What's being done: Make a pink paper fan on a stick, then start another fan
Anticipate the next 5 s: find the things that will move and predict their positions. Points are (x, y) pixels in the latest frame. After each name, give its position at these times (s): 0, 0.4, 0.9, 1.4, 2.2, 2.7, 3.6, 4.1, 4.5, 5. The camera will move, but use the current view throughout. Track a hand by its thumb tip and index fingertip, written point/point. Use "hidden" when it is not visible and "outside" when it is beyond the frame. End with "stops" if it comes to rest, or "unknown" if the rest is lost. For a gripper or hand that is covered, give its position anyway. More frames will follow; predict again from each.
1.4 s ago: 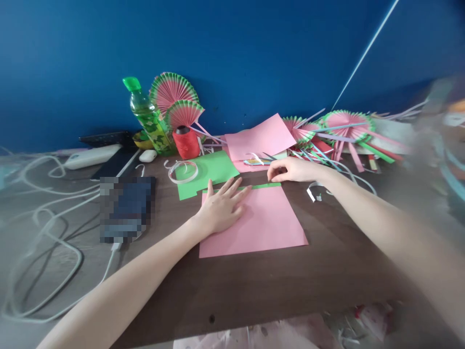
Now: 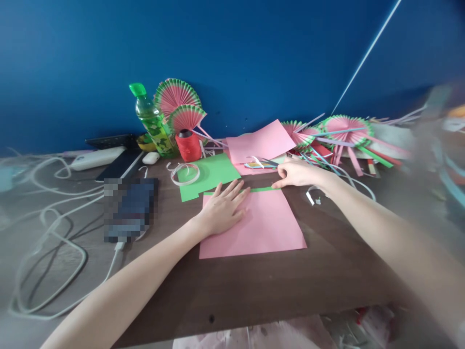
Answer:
pink paper sheet: (251, 224) (251, 224) (257, 222) (247, 211) (240, 203) stops
bright green paper strip: (257, 189) (251, 190) (245, 190) (240, 182) (239, 179) (239, 178) (257, 173) stops
pale green paper sheet: (280, 159) (280, 159) (280, 159) (280, 158) (279, 156) (277, 156) (290, 88) (239, 160) (235, 179) (220, 160)
left hand: (246, 210)/(249, 189) (243, 206)/(236, 187) (226, 195)/(226, 189) (217, 180)/(216, 188) (213, 178)/(213, 183) (211, 176)/(212, 183) (216, 141)/(233, 153) (210, 157)/(214, 156) (217, 168)/(218, 169) (207, 163)/(207, 160)
right hand: (271, 188)/(286, 181) (272, 188)/(285, 182) (273, 186)/(273, 182) (265, 173)/(269, 174) (283, 154)/(280, 157) (281, 151)/(282, 152) (323, 71)/(320, 63) (279, 154)/(275, 151) (269, 152)/(262, 153) (298, 169)/(292, 166)

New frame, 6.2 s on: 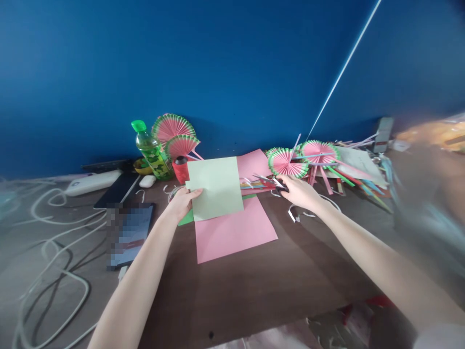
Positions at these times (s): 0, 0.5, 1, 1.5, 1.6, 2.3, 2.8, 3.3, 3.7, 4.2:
pale green paper sheet: (215, 188) (211, 182) (202, 173) (189, 163) (189, 163) (193, 165) (194, 167) (197, 171) (203, 174) (207, 177)
black-handled scissors: (276, 184) (278, 173) (265, 190) (235, 192) (235, 192) (236, 191) (236, 191) (236, 191) (239, 190) (240, 188)
left hand: (204, 190)/(205, 186) (200, 187)/(200, 182) (191, 180)/(190, 176) (179, 177)/(178, 172) (179, 177)/(178, 171) (182, 178)/(182, 171) (184, 179)/(183, 173) (186, 181)/(185, 176) (191, 183)/(190, 177) (196, 185)/(196, 179)
right hand: (283, 190)/(275, 179) (276, 181)/(284, 154) (258, 195)/(255, 187) (231, 202)/(232, 195) (230, 202)/(230, 195) (233, 200)/(232, 194) (233, 201)/(233, 198) (233, 200)/(234, 200) (235, 197)/(238, 200) (236, 196)/(238, 199)

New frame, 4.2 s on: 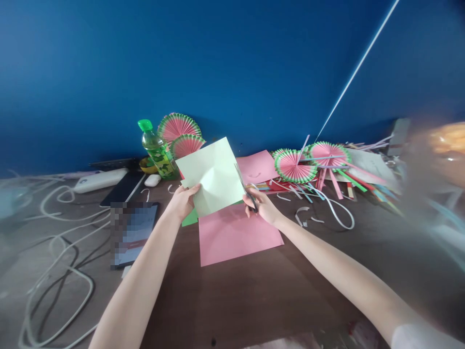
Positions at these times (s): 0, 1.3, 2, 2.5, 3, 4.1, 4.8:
pale green paper sheet: (212, 177) (221, 185) (228, 192) (228, 193) (218, 184) (223, 188) (191, 168)
black-handled scissors: (246, 191) (250, 188) (254, 186) (254, 186) (252, 186) (262, 182) (247, 196)
left hand: (201, 186)/(201, 179) (210, 190)/(211, 185) (217, 196)/(217, 190) (218, 196)/(217, 190) (205, 189)/(206, 184) (212, 182)/(207, 179) (181, 175)/(180, 172)
right hand: (242, 198)/(244, 202) (244, 194)/(244, 196) (248, 188)/(245, 189) (248, 188)/(252, 193) (249, 189)/(250, 195) (246, 189)/(252, 186) (241, 205)/(245, 206)

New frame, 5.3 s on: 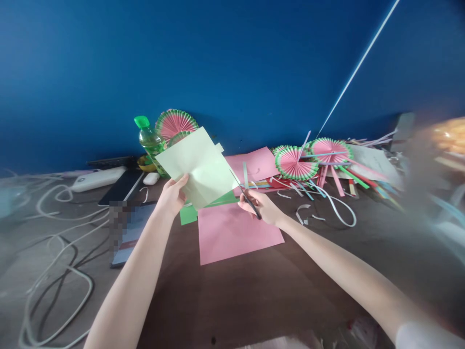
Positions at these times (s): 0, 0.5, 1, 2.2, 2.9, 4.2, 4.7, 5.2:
pale green paper sheet: (199, 169) (199, 169) (199, 169) (199, 171) (189, 176) (210, 192) (212, 193) (202, 182)
black-handled scissors: (244, 194) (244, 194) (244, 194) (244, 195) (256, 202) (252, 212) (253, 213) (260, 210)
left hand: (189, 175)/(188, 173) (190, 175)/(188, 173) (191, 175)/(188, 173) (190, 176)/(189, 173) (182, 179)/(181, 175) (203, 186)/(203, 185) (203, 187)/(204, 185) (194, 183)/(194, 180)
right hand: (239, 206)/(244, 205) (239, 206)/(243, 206) (239, 206)/(243, 206) (239, 204)/(245, 207) (254, 213)/(257, 212) (252, 226)/(256, 223) (254, 227)/(258, 226) (256, 223)/(259, 219)

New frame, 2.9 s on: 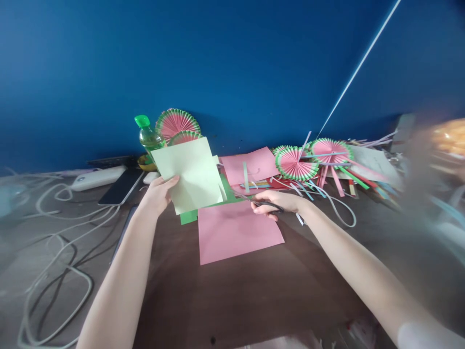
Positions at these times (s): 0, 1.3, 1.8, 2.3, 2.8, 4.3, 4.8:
pale green paper sheet: (190, 175) (210, 192) (212, 193) (202, 182) hidden (187, 177) (187, 177)
black-handled scissors: (256, 202) (253, 212) (253, 213) (260, 210) (263, 207) (301, 206) (301, 206)
pale green paper strip: (246, 175) (246, 175) (246, 175) (246, 175) (246, 175) (241, 178) (238, 195)
left hand: (182, 178)/(182, 174) (203, 186)/(203, 184) (203, 187)/(204, 185) (194, 182)/(194, 180) unknown
right hand: (254, 213)/(257, 212) (252, 226)/(256, 223) (254, 227)/(258, 226) (256, 222)/(259, 219) (278, 218)/(263, 206) (260, 169)/(263, 172) (257, 188)/(260, 188)

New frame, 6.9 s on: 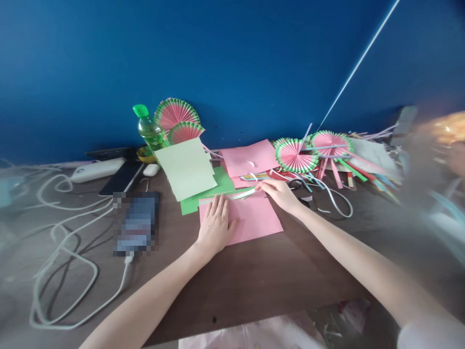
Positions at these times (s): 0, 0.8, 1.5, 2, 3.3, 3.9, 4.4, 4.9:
pale green paper sheet: (187, 169) (187, 169) (187, 169) (187, 169) (187, 169) (187, 169) (188, 170) (214, 161)
left hand: (235, 218)/(229, 200) (235, 218)/(229, 200) (235, 217)/(227, 199) (235, 217)/(227, 199) (235, 216)/(228, 196) (194, 189)/(198, 181) (171, 175)/(169, 174) (183, 170)/(186, 168)
right hand: (261, 184)/(255, 192) (265, 200)/(257, 194) (268, 200)/(260, 194) (268, 201)/(259, 194) (268, 199)/(260, 192) (269, 192)/(259, 186) (239, 166)/(236, 163) (236, 159)/(239, 164)

